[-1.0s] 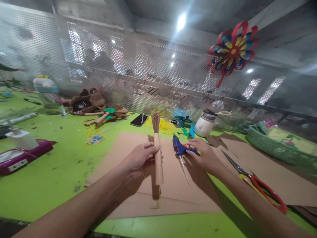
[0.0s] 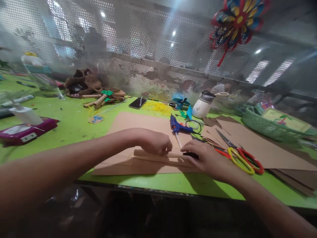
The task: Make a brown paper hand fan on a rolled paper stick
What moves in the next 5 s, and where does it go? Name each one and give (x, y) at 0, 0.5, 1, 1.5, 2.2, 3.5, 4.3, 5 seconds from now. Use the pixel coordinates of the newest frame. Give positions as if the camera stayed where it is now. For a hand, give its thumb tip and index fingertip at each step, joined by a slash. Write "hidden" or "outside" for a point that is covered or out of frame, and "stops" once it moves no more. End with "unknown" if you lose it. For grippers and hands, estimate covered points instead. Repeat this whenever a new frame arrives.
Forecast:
folded brown paper fan with rolled paper handle: (171, 155) (172, 158) (172, 159) (171, 158) (173, 159) (170, 160) (166, 161) (165, 160)
left hand: (161, 156)/(166, 161) (168, 158)/(168, 162) (170, 159)/(168, 161) (172, 157)/(164, 161) (166, 156)/(164, 161) (165, 159)/(165, 162) (144, 158)/(144, 161) (138, 159)/(143, 161)
right hand: (185, 157)/(181, 156) (184, 159)/(182, 161) (180, 162)/(174, 161) (177, 160)/(174, 162) (184, 161)/(178, 159) (175, 161)/(175, 167) (177, 163)/(178, 171) (175, 163)/(172, 165)

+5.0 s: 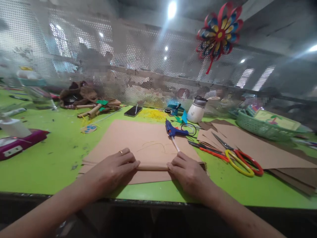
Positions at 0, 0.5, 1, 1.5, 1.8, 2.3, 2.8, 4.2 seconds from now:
left hand: (132, 168)/(138, 170) (131, 168)/(138, 169) (128, 167)/(136, 171) (132, 165)/(134, 173) (132, 165)/(134, 173) (132, 166)/(133, 174) (133, 166)/(134, 173) (149, 167)/(148, 173)

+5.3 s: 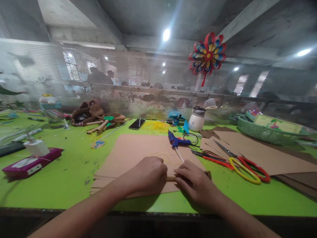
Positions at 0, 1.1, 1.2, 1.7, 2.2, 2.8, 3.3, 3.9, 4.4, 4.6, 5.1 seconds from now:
folded brown paper fan with rolled paper handle: (170, 178) (154, 136) (152, 135) (147, 133) (150, 138) (152, 143) (151, 146) (151, 147) (155, 147) stops
blue hot glue gun: (176, 141) (176, 141) (176, 141) (176, 141) (176, 141) (174, 141) (173, 141) (184, 131) (184, 142) stops
left hand: (162, 175)/(161, 181) (153, 142)/(153, 142) (151, 139)/(152, 140) (148, 136)/(149, 137) (151, 137)/(151, 140) (155, 144)/(155, 143) (155, 144)/(155, 143) (155, 145)/(155, 144) (160, 146)/(160, 147) stops
right hand: (178, 179)/(175, 180) (183, 183)/(181, 186) (181, 181)/(179, 187) (156, 162)/(157, 174) (155, 160)/(151, 183) (180, 143)/(176, 142) (178, 145)/(175, 142) (182, 137)/(180, 136) (186, 150)/(184, 156) (186, 151)/(185, 155) (185, 151)/(183, 153)

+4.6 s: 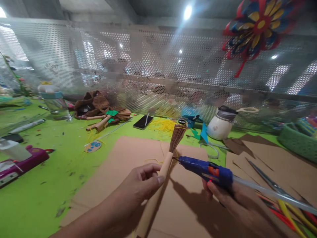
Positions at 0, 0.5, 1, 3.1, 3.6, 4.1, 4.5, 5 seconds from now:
folded brown paper fan with rolled paper handle: (162, 175) (162, 175) (163, 175) (161, 178) (161, 177) (161, 177) (161, 178) (177, 188)
blue hot glue gun: (208, 171) (208, 176) (209, 173) (210, 188) (210, 187) (213, 177) (215, 170) (206, 151)
left hand: (168, 178)/(169, 176) (167, 177)/(169, 175) (168, 179)/(170, 175) (167, 178)/(169, 173) (166, 178)/(170, 172) (167, 178)/(167, 174) (167, 179)/(171, 172) (180, 203)/(184, 199)
right hand: (209, 185)/(204, 184) (210, 191)/(203, 186) (212, 186)/(210, 195) (214, 202)/(201, 193) (214, 208)/(205, 201) unknown

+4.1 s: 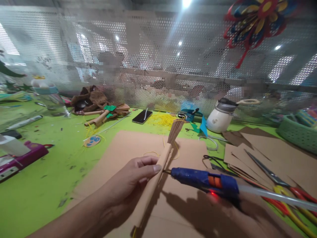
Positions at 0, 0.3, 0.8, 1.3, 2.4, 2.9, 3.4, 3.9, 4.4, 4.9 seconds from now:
folded brown paper fan with rolled paper handle: (159, 168) (159, 169) (175, 178) (186, 191) (179, 207) (179, 207) (176, 206) (175, 207) (173, 207) (173, 205)
blue hot glue gun: (210, 166) (212, 160) (203, 143) (201, 154) stops
left hand: (164, 169)/(165, 165) (165, 169)/(169, 164) (178, 192)/(182, 188) (170, 198)/(179, 195) (159, 201)/(153, 212) (162, 201)/(156, 209) (160, 203)/(155, 208) (159, 211)/(158, 216) (161, 203)/(155, 216) (155, 206)/(155, 214)

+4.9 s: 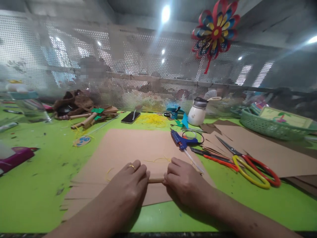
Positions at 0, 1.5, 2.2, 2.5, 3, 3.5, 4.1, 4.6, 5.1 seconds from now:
folded brown paper fan with rolled paper handle: (159, 178) (158, 178) (161, 181) (161, 181) (160, 180) (159, 181) (159, 181) (158, 179) (152, 144)
left hand: (145, 182)/(146, 188) (142, 178)/(141, 186) (159, 179)/(153, 189) (161, 180)/(155, 188) (160, 178)/(155, 188) (156, 178)/(150, 189) (156, 180)/(149, 190) (157, 178)/(149, 187) (147, 149)/(149, 153)
right hand: (168, 181)/(170, 189) (167, 180)/(171, 189) (168, 182)/(171, 190) (165, 181)/(170, 187) (162, 182)/(166, 186) (162, 181)/(167, 186) (163, 181)/(168, 185) (163, 179)/(170, 184) (188, 157)/(186, 148)

